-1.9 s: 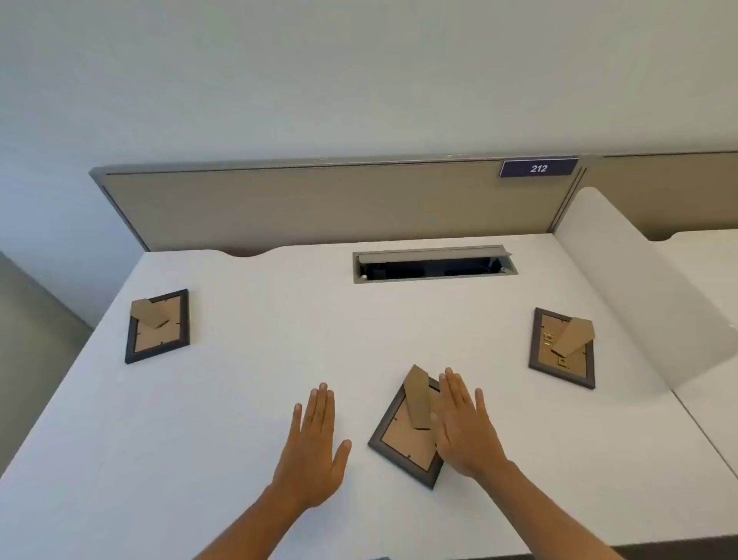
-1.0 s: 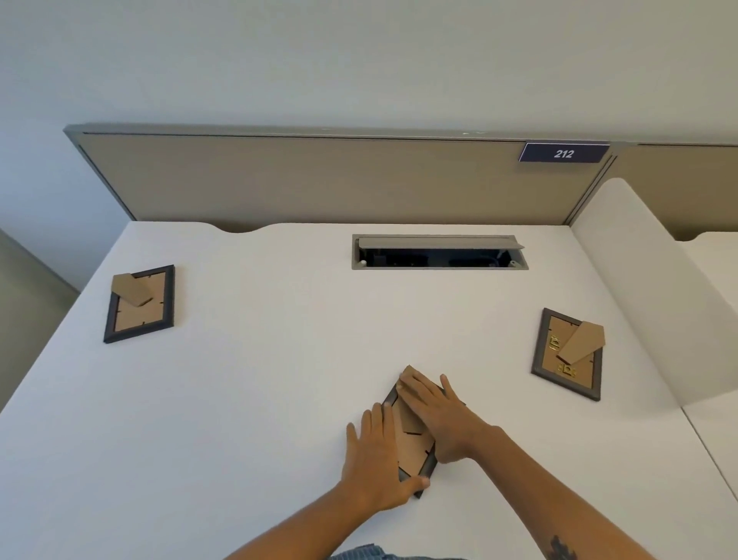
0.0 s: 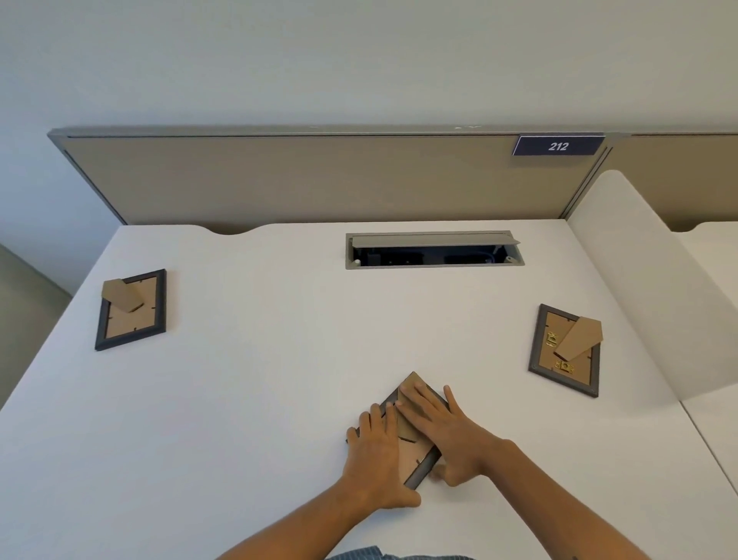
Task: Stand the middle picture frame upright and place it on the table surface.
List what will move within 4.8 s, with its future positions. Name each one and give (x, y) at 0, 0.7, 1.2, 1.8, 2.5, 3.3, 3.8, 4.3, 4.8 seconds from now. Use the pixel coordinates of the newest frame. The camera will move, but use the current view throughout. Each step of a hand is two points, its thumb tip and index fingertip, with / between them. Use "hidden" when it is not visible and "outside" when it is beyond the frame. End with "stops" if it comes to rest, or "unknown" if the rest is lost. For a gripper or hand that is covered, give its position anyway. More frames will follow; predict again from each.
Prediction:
black picture frame with birthday print: (408, 434) (418, 418) (433, 417) (439, 421) (451, 394) (441, 371) stops
left hand: (418, 495)/(389, 406) (396, 357)/(411, 387) (395, 365)/(410, 376) (405, 372)/(414, 377) (421, 354)/(433, 355) (415, 336)/(422, 330) (409, 344)/(404, 332) (372, 402)/(344, 366) (300, 439)/(267, 404)
right hand: (432, 467)/(401, 396) (444, 433)/(426, 391) (445, 409)/(439, 395) (473, 399)/(449, 396) (483, 386)/(465, 379) (462, 374)/(457, 367) (451, 386)/(454, 375) (448, 453)/(468, 417) (408, 483)/(415, 440)

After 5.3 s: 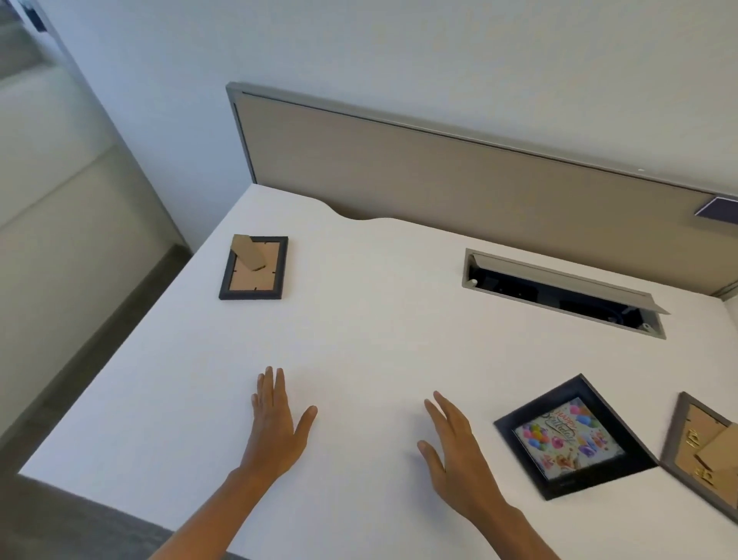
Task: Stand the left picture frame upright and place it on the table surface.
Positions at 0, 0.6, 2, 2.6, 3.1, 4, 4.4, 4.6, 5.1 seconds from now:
reddish-brown picture frame with donut print: (255, 268) (255, 268) (294, 293) (374, 383) (429, 423) (489, 451) (486, 435) (488, 434) (475, 430)
left hand: (312, 407)/(278, 370) (253, 312)/(221, 299) (261, 290)/(265, 299) (333, 320)/(344, 326) (394, 389)/(402, 388) (549, 510)/(451, 391) (533, 490)/(457, 379) (532, 457)/(457, 375) (503, 474)/(450, 376)
right hand: (425, 442)/(429, 402) (303, 329)/(314, 307) (329, 300)/(323, 293) (421, 325)/(417, 336) (493, 361)/(480, 374) (549, 425)/(539, 432) (516, 432)/(520, 426) (507, 431)/(511, 428) (486, 446)/(490, 429)

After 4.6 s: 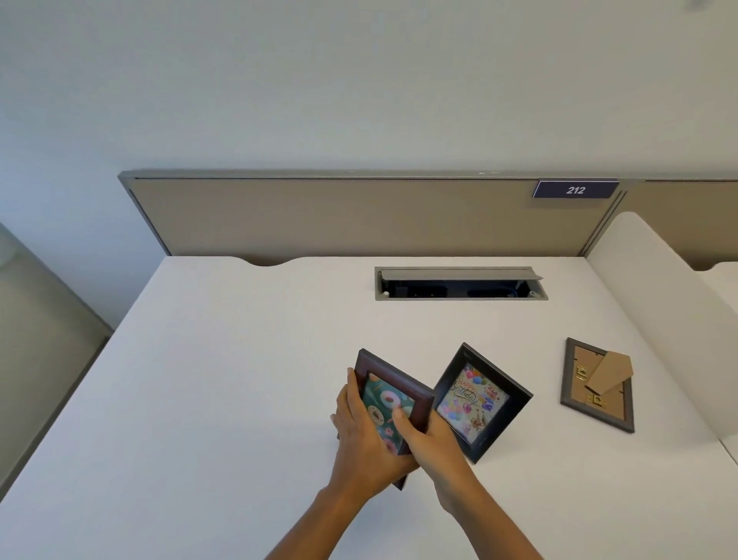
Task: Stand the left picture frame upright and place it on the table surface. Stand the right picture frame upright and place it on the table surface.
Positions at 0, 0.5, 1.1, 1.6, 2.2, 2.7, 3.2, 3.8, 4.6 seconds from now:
left hand: (418, 417)/(354, 370) (414, 446)/(353, 374) (423, 430)/(369, 368) (407, 408)/(367, 369) (419, 449)/(369, 386) (493, 497)/(457, 416) (602, 509)/(585, 434) (594, 429)/(559, 388) (593, 419)/(563, 384)
right hand: (395, 402)/(401, 399) (391, 423)/(392, 408) (398, 421)/(398, 409) (396, 420)/(395, 410) (427, 440)/(438, 420) (509, 498)/(516, 457) (582, 477)/(599, 442) (610, 427)/(635, 416) (634, 415)/(645, 408)

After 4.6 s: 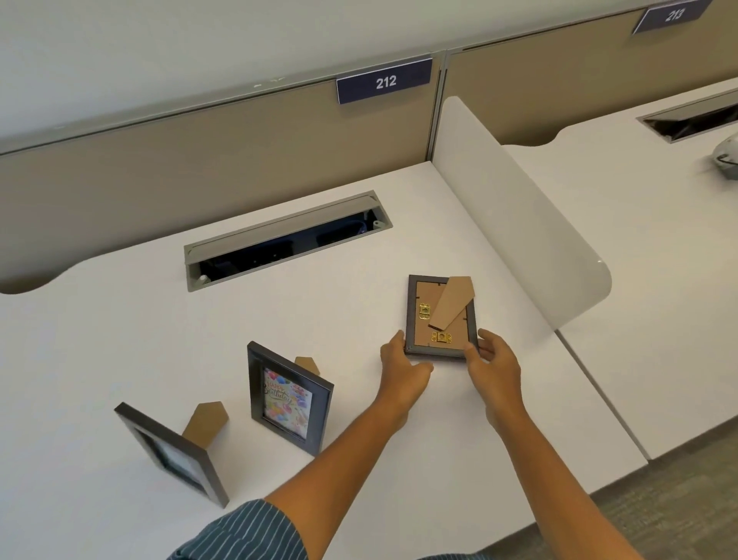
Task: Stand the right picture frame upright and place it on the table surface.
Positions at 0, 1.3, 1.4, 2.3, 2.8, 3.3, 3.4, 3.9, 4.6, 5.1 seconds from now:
black picture frame with flower vase print: (442, 316) (446, 435) (441, 435) (427, 419) (419, 386) (419, 368) stops
left hand: (428, 365)/(401, 331) (414, 352)/(413, 349) (407, 344)/(405, 343) (401, 336)/(400, 332) (406, 330)/(406, 316) (405, 315)/(401, 303) (403, 313)/(402, 302) (399, 310)/(388, 292) (368, 355)/(324, 296) (205, 387)/(161, 330)
right hand: (468, 345)/(481, 329) (497, 367)/(487, 371) (495, 366)/(483, 368) (464, 363)/(452, 372) (444, 376)/(440, 372) (439, 361)/(436, 350) (438, 360)/(435, 349) (429, 367)/(441, 348) (411, 383)/(468, 327) (277, 421)/(304, 352)

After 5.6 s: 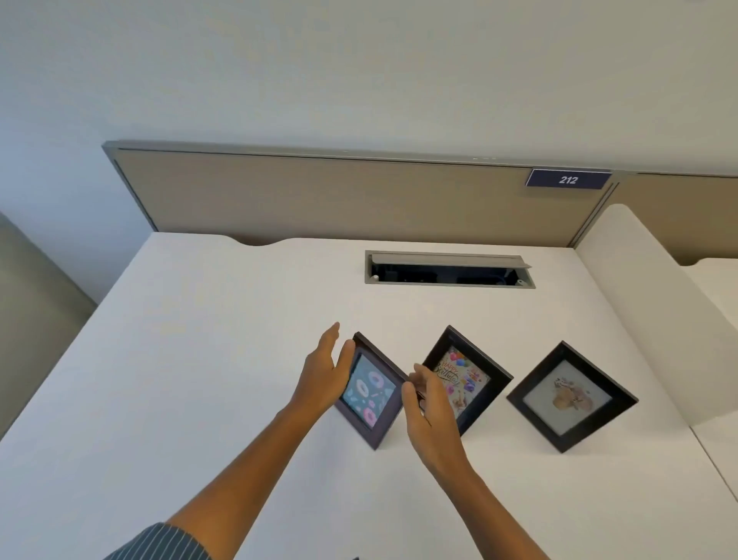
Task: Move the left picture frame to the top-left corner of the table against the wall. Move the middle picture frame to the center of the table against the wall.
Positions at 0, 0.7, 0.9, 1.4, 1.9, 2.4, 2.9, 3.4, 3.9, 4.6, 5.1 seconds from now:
reddish-brown picture frame with donut print: (370, 390) (368, 389) (367, 390) (352, 371) (284, 322) (215, 276) (171, 247) (157, 236) stops
left hand: (351, 343)/(337, 324) (342, 348)/(342, 374) (343, 351)/(340, 375) (320, 342)/(326, 359) (242, 309)/(255, 314) (173, 267)/(182, 271) (132, 241)/(136, 240) (118, 230)/(122, 229) (127, 229)/(106, 227) (236, 307)/(214, 291) (319, 368)/(294, 333)
right hand: (406, 386)/(412, 367) (398, 380)/(388, 381) (397, 380)/(387, 382) (379, 353)/(363, 362) (306, 285)/(289, 304) (226, 235)/(220, 259) (173, 206)/(173, 230) (156, 194)/(161, 221) (165, 206)/(183, 220) (265, 303)/(284, 290) (342, 368)/(361, 338)

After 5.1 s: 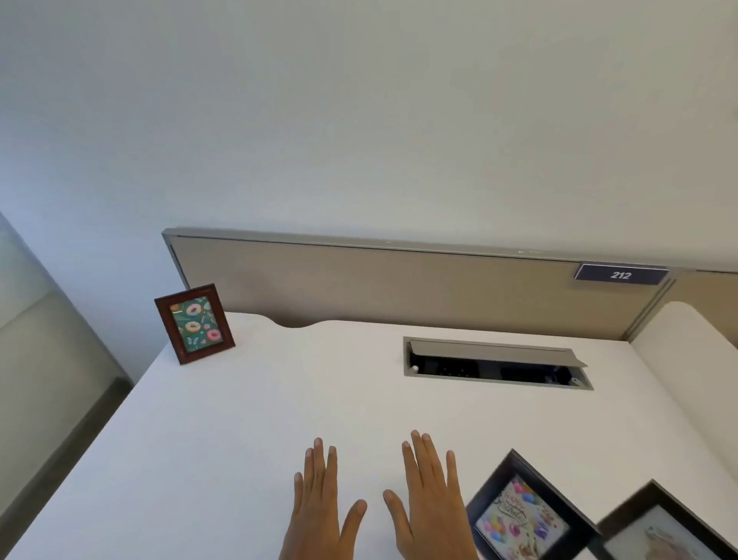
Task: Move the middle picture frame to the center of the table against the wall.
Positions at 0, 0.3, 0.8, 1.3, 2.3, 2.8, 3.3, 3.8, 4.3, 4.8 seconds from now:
black picture frame with birthday print: (525, 516) (525, 516) (525, 516) (525, 516) (523, 522) (517, 516) (457, 480) (396, 410) (382, 341) (379, 329)
left hand: (365, 502)/(334, 447) (417, 537)/(382, 471) outside/(447, 491) (500, 546)/(471, 487) (489, 480)/(489, 466) (487, 475)/(489, 460) (417, 454)/(419, 440) (363, 398)/(366, 392) (354, 332)/(351, 330) (353, 322)/(351, 320)
right hand: (387, 495)/(406, 453) (434, 524)/(455, 475) outside/(530, 525) outside/(605, 541) (558, 536)/(547, 523) (547, 531)/(539, 520) (487, 473)/(474, 470) (417, 397)/(411, 401) (397, 318)/(390, 335) (402, 293)/(391, 315)

